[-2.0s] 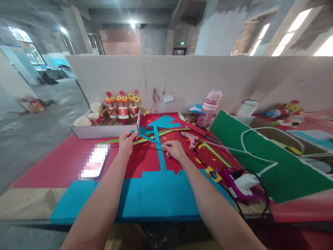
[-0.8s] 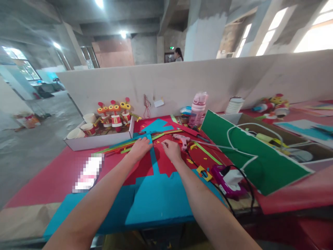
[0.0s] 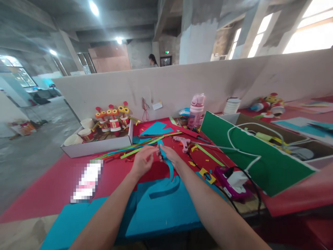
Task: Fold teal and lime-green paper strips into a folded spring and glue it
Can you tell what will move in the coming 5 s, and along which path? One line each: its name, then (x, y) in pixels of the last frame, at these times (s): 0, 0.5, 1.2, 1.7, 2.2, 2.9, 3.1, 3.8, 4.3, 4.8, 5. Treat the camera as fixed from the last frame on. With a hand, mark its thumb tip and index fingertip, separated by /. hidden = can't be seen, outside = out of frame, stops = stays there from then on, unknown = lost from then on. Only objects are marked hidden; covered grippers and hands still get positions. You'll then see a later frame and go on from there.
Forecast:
long teal paper strip: (171, 170) (172, 179) (154, 178) (158, 160) (166, 177) (174, 176) (174, 177) (166, 173) (171, 157) (175, 162) (176, 163)
left hand: (155, 156)/(160, 150) (147, 157)/(149, 153) (142, 155)/(144, 155) (130, 145)/(130, 147) (144, 154)/(146, 155) (144, 159)/(146, 159) (145, 157)/(146, 157) (139, 148)/(138, 149) (144, 151)/(144, 152) stops
right hand: (159, 143)/(155, 149) (148, 155)/(147, 163) (149, 155)/(147, 159) (160, 146)/(148, 165) (147, 157)/(149, 157) (148, 159)/(150, 160) (148, 157)/(150, 159) (148, 161)/(149, 155) (152, 153)/(148, 149) (149, 155)/(150, 155) (149, 154)/(150, 155)

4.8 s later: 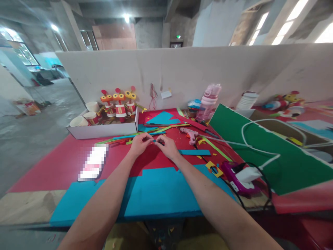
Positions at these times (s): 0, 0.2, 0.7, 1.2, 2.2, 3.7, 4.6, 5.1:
long teal paper strip: (182, 152) (183, 153) (184, 153) (183, 153) (183, 152) (184, 154) (179, 152) (175, 150)

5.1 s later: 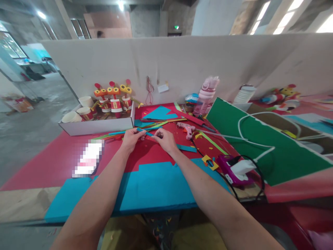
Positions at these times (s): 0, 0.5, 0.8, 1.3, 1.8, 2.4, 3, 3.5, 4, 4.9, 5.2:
long teal paper strip: (172, 144) (161, 140) (160, 140) (157, 139) (154, 138) (153, 138) (153, 137) (151, 136) (151, 136) (150, 135) (149, 134)
left hand: (146, 131)/(145, 134) (146, 131)/(145, 134) (150, 133)/(148, 136) (145, 130)/(143, 133) (147, 132)/(146, 135) (146, 131)/(144, 135) (150, 133)/(148, 137) (148, 133)/(146, 136) (149, 133)/(147, 137) (148, 133)/(146, 136) (152, 136)/(150, 139)

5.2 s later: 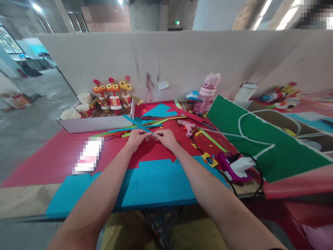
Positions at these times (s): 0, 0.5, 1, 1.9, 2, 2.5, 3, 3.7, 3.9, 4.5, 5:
long teal paper strip: (149, 131) (147, 132) (147, 131) (142, 129) (142, 129) (137, 128) (137, 128) (133, 126) (133, 124) (129, 125) (130, 122)

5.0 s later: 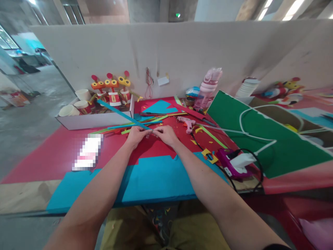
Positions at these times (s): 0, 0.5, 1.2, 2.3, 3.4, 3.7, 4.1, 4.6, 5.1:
long teal paper strip: (129, 119) (124, 121) (130, 121) (141, 122) (184, 119) (181, 119) (176, 118) (166, 125) (160, 123)
left hand: (152, 130)/(151, 133) (148, 127)/(147, 129) (150, 126)/(148, 132) (118, 116)/(118, 119) (156, 129)/(155, 135) (154, 130)/(153, 134) (152, 131)/(151, 134) (155, 128)/(154, 135) (145, 122)/(144, 133)
right hand: (152, 131)/(151, 134) (153, 131)/(154, 134) (153, 126)/(154, 130) (166, 125)/(168, 129) (163, 126)/(161, 133) (163, 126)/(161, 132) (162, 124)/(163, 130) (156, 124)/(157, 132) (180, 119)/(177, 126)

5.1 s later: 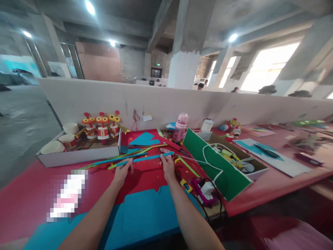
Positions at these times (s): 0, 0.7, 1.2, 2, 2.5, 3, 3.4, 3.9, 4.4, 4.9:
long teal paper strip: (146, 159) (152, 162) (152, 168) (163, 157) (170, 183) (161, 192) (161, 190) (161, 193) (161, 189) (157, 201)
lime-green paper strip: (126, 160) (126, 160) (126, 160) (126, 160) (126, 160) (128, 157) (123, 152) (146, 153) (154, 180) (144, 184)
left hand: (134, 159)/(132, 169) (136, 161)/(136, 168) (139, 163)/(139, 172) (140, 174)/(140, 179) (139, 167)/(139, 175) (120, 162)/(121, 161) (116, 146)/(117, 149) (137, 165)/(140, 164) (137, 162)/(139, 169) (131, 157)/(132, 158)
right hand: (162, 154)/(160, 160) (146, 164)/(147, 169) (144, 164)/(145, 172) (161, 154)/(159, 157) (161, 155)/(160, 156) (150, 162)/(148, 167) (150, 160)/(149, 164) (152, 158)/(149, 161) (148, 162)/(146, 169) (137, 174)/(135, 182)

